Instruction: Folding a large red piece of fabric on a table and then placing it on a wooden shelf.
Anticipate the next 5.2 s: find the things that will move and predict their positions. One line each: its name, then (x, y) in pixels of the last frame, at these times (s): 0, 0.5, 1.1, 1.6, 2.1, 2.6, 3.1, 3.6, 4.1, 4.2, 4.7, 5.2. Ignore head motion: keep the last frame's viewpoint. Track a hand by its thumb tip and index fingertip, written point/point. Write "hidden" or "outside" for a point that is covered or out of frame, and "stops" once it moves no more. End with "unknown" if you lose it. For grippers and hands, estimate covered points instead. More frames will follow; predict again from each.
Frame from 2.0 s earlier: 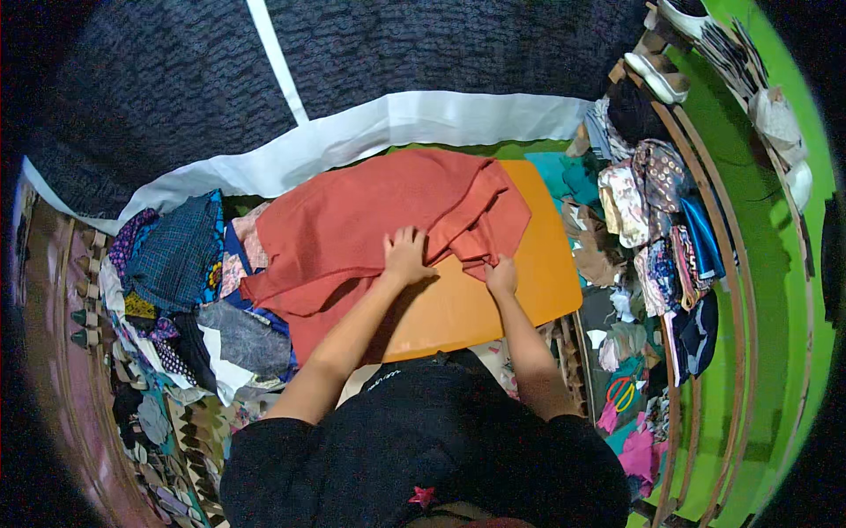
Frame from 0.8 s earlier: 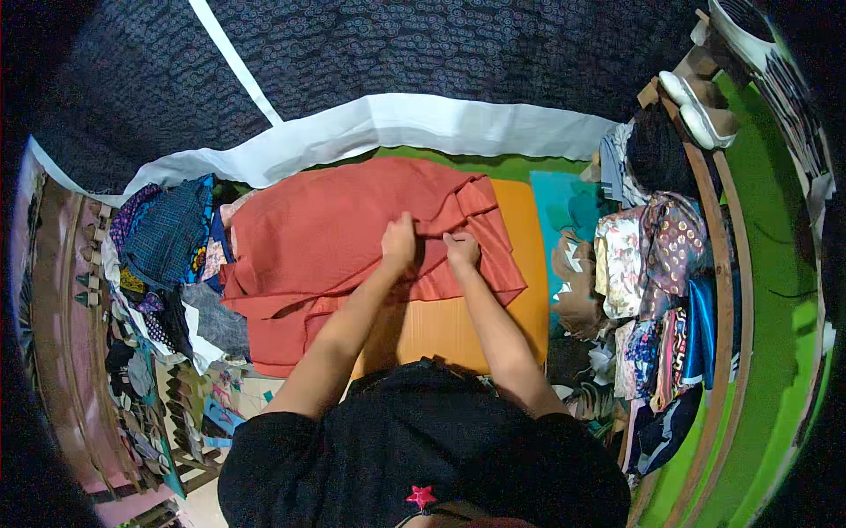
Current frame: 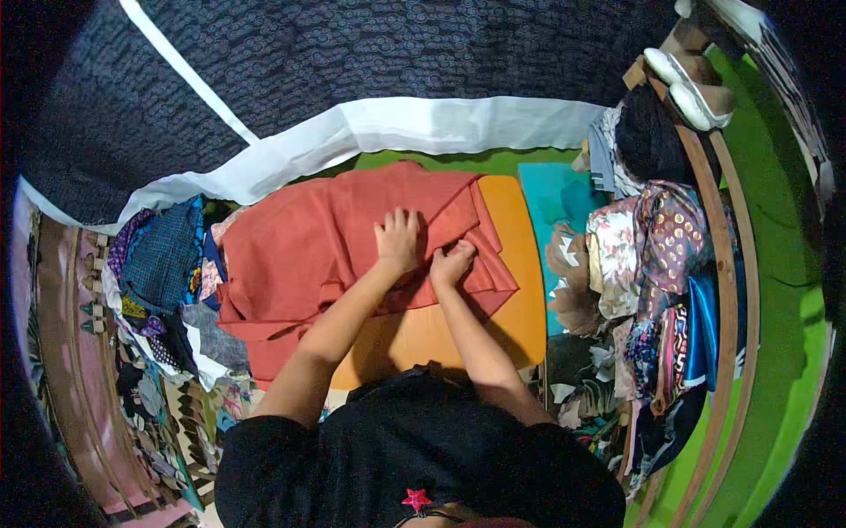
large red fabric: (354, 244) (347, 244) (358, 247) (359, 243) (368, 262) (365, 264) (364, 268) (364, 274) (330, 259) (329, 259) (348, 255) (359, 260)
left hand: (413, 246)/(406, 216) (391, 209)/(389, 204) (411, 249)/(414, 229) (442, 210)/(440, 203) (406, 190)/(395, 175) (403, 191)/(392, 207) (389, 204)/(391, 206) (383, 233)/(379, 224) (384, 243)/(382, 237) (383, 244)/(382, 237) (394, 231)/(382, 227) (479, 332)/(490, 304)
right hand: (442, 247)/(460, 244) (443, 241)/(449, 247) (489, 279)/(508, 273) (477, 291)/(503, 281) (525, 257)/(543, 256) (535, 289)/(536, 319) (535, 279)/(529, 277) (539, 270)/(539, 266) (455, 231)/(457, 224) (449, 249)/(447, 244) (476, 257)/(497, 253) (497, 251)/(492, 254)

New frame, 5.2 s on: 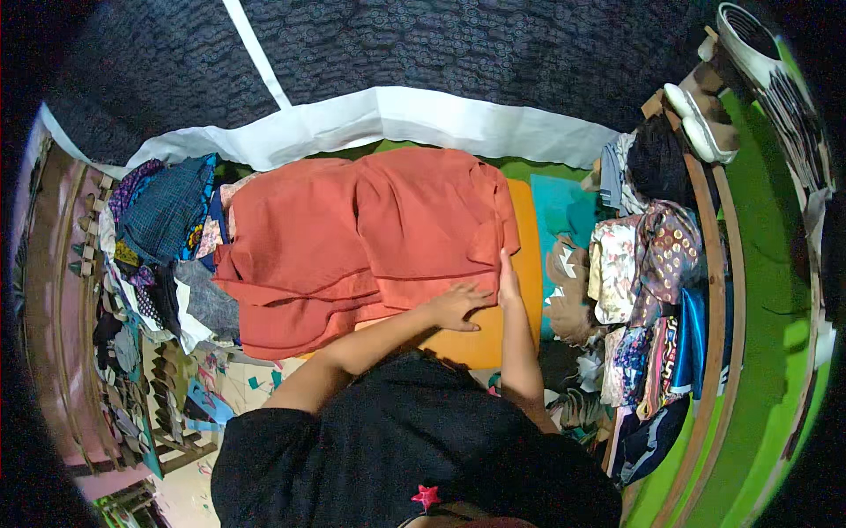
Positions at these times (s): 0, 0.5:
left hand: (478, 325)/(491, 300) (350, 299)/(336, 272)
right hand: (505, 251)/(498, 254) (480, 244)/(485, 253)

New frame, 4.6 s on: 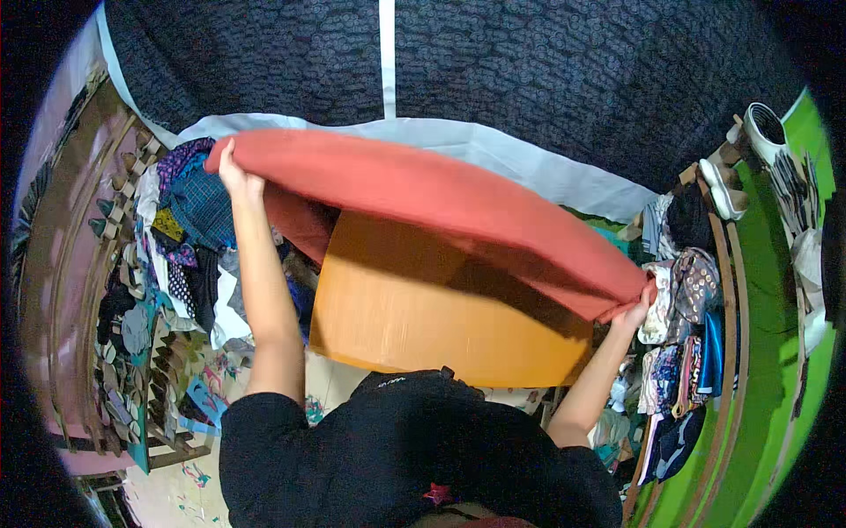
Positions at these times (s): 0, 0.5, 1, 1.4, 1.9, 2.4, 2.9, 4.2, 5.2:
large red fabric: (430, 191) (431, 286) (427, 295) (441, 351) (439, 345) (438, 270) (426, 263) (386, 266) (430, 238)
left hand: (230, 142)/(239, 133) (286, 311)/(290, 303) (272, 302)/(273, 292) (218, 333)/(224, 322) (197, 285)/(207, 277) (319, 208)/(319, 207) (305, 323)/(326, 336) (221, 243)/(223, 236) (387, 195)/(379, 191)
right hand: (649, 284)/(647, 273) (565, 357)/(559, 352) (578, 353)/(580, 346) (618, 410)/(620, 402) (636, 384)/(645, 374) (577, 262)/(569, 266) (408, 295)/(423, 271) unknown

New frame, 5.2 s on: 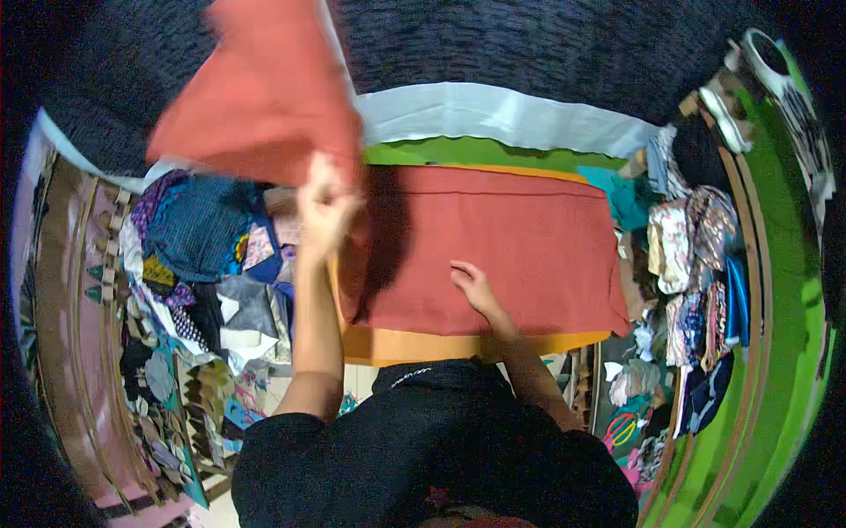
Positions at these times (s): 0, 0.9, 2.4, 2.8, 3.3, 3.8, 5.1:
large red fabric: (410, 231) (501, 258) (415, 264) (413, 259) (432, 266) (438, 259) (452, 261)
left hand: (351, 196)/(342, 194) (385, 314)/(359, 283) (283, 318)/(273, 307) (289, 324)/(279, 315) (313, 337)/(302, 318) (315, 317)/(315, 315) (303, 262)/(309, 248)
right hand: (452, 275)/(451, 259) (639, 311)/(616, 291) (519, 288)/(518, 288) (515, 251)/(522, 235) (562, 282)/(576, 269) (575, 274)/(594, 266) (503, 342)/(505, 318)

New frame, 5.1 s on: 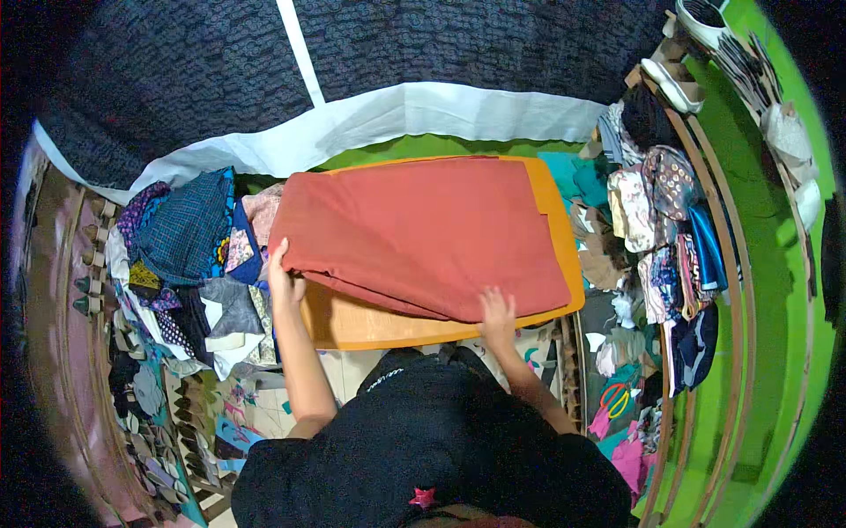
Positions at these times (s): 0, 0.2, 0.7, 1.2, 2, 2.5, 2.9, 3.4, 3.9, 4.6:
large red fabric: (423, 238) (414, 244) (410, 242) (432, 296) (464, 300) (426, 245) (429, 247) (475, 236) (500, 236) (507, 242)
left hand: (283, 244)/(288, 233) (284, 289)/(285, 287) (295, 318)/(299, 319) (277, 344)/(283, 323) (213, 256)/(228, 253) (359, 285)/(340, 265) (316, 305)/(296, 312) (427, 243)/(404, 199) (534, 301)/(526, 284) (468, 291)/(438, 277)
right hand: (482, 320)/(481, 294) (532, 307)/(529, 287) (540, 293)/(546, 276) (594, 291)/(590, 280) (640, 200)/(645, 186) (497, 263)/(515, 245) (504, 276)/(523, 256) (482, 285)/(482, 261) (550, 272)/(553, 271) (557, 291)/(565, 291)

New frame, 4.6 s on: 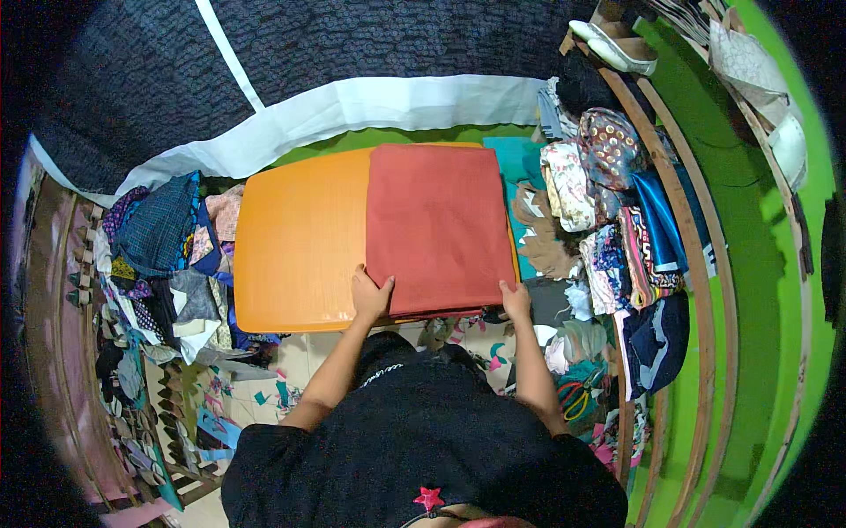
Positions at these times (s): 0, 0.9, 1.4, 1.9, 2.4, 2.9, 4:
large red fabric: (439, 230) (442, 232) (447, 240) (450, 230) (432, 187) (439, 193) (444, 249)
left hand: (392, 278)/(365, 265) (399, 304)/(404, 304) (434, 220)/(441, 196) (425, 245)/(439, 229) (407, 250)/(385, 202) (403, 240)/(409, 213) (393, 310)/(407, 288)
right hand: (501, 282)/(514, 282) (481, 289)/(465, 288) (475, 306)/(486, 296) (496, 250)/(510, 242) (427, 196)/(435, 195) (489, 220)/(474, 218) (490, 289)/(488, 281)

